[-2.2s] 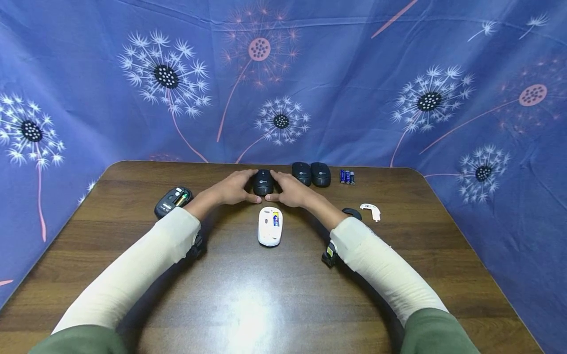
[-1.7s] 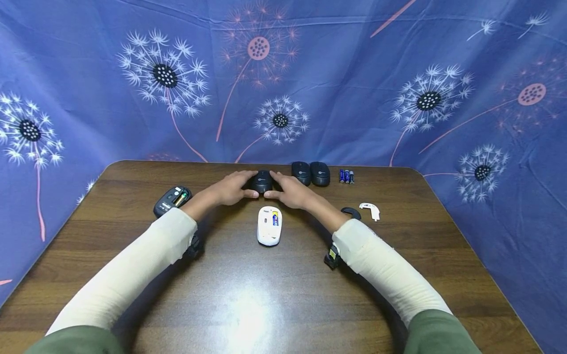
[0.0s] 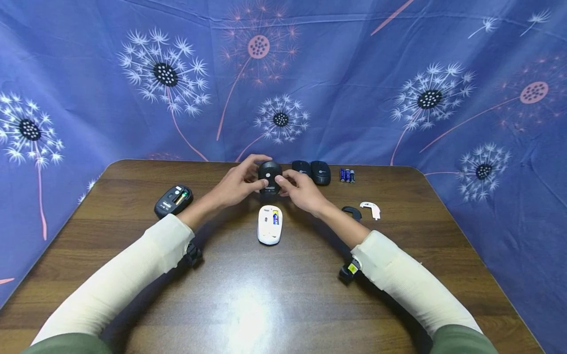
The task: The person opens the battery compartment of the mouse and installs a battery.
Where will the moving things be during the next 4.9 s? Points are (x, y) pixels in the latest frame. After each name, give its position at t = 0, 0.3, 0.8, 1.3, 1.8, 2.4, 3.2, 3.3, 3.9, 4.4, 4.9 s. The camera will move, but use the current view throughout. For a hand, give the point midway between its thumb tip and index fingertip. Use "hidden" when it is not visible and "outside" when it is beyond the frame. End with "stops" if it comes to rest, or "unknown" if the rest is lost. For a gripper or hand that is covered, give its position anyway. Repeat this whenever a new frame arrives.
black curved battery cover: (270, 166) (271, 166) (274, 168) (276, 168) (277, 163) (286, 153) (311, 178) (313, 184) (321, 208) (327, 213) (329, 214)
right hand: (281, 179) (282, 179) (283, 175) (283, 172) (282, 166) (294, 155) (316, 181) (318, 186) (329, 212) (334, 217) (337, 218)

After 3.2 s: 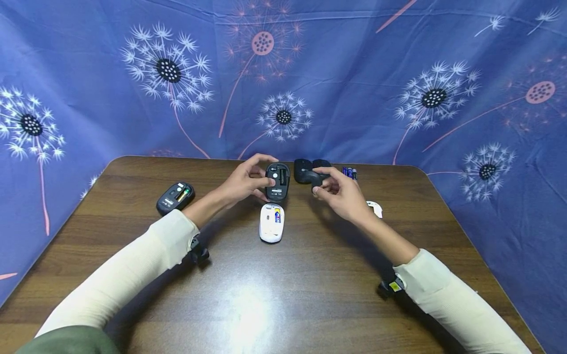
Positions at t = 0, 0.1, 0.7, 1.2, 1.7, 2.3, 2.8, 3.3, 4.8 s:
black curved battery cover: (314, 177) (316, 183) (323, 207) (330, 211) (332, 213) stops
small cylindrical battery: (355, 173) (355, 173) (355, 173) (355, 173) (355, 173) (355, 173) (355, 173) (355, 173) (368, 164)
right hand: (318, 180) (321, 185) (331, 211) (336, 216) (339, 217) (355, 197) (367, 186) (365, 178) (373, 163)

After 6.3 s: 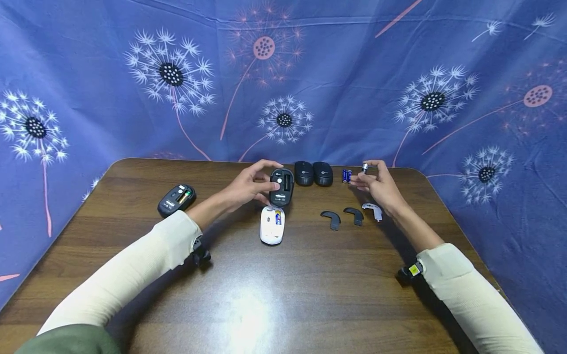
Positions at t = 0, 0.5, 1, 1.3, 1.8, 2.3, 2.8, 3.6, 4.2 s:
small cylindrical battery: (365, 168) (343, 168) (321, 170) (313, 171) (306, 167) (300, 165) (291, 166) (287, 173) (288, 180)
right hand: (369, 167) (346, 167) (325, 169) (316, 171) (309, 168) (303, 165) (295, 168) (290, 169) (291, 173)

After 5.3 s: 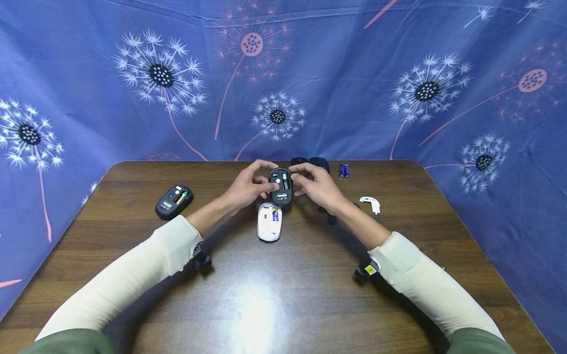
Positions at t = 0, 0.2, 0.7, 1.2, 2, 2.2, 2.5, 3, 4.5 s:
black wireless mouse: (281, 186) (287, 192) (298, 201) (303, 211) (305, 219) stops
small cylindrical battery: (285, 182) (290, 186) (302, 195) (307, 206) (309, 211) stops
left hand: (283, 178) (289, 182) (303, 189) (309, 201) (311, 206) (310, 203) (304, 194) (301, 183) (297, 177)
right hand: (295, 173) (300, 178) (313, 186) (317, 198) (318, 206) (319, 203) (322, 193) (316, 184) (307, 179)

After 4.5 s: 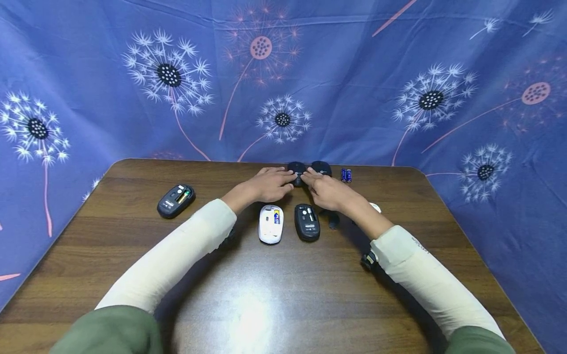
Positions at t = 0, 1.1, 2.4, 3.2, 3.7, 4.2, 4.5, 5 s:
black wireless mouse: (297, 172) (275, 175) (273, 177) (276, 177) (278, 173) (280, 174) (280, 175) (279, 179)
left hand: (300, 180) (275, 184) (272, 177) (277, 176) (278, 168) (282, 163) (284, 165) (281, 169)
right hand: (310, 182) (285, 186) (286, 178) (287, 175) (289, 168) stops

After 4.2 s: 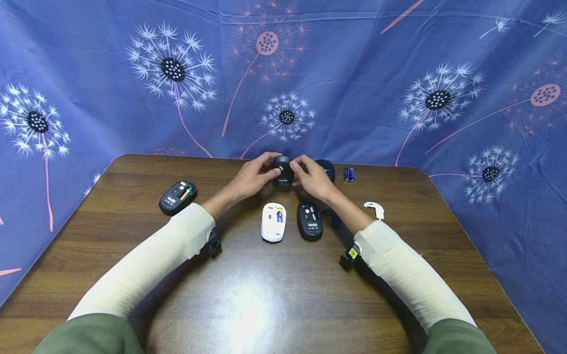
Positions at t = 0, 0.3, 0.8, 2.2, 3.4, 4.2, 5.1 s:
black curved battery cover: (283, 160) (283, 161) (284, 163) (290, 157) (329, 167) (373, 181) (383, 190)
right hand: (295, 164) (296, 166) (294, 164) (298, 158) (337, 168) (382, 184) (395, 192)

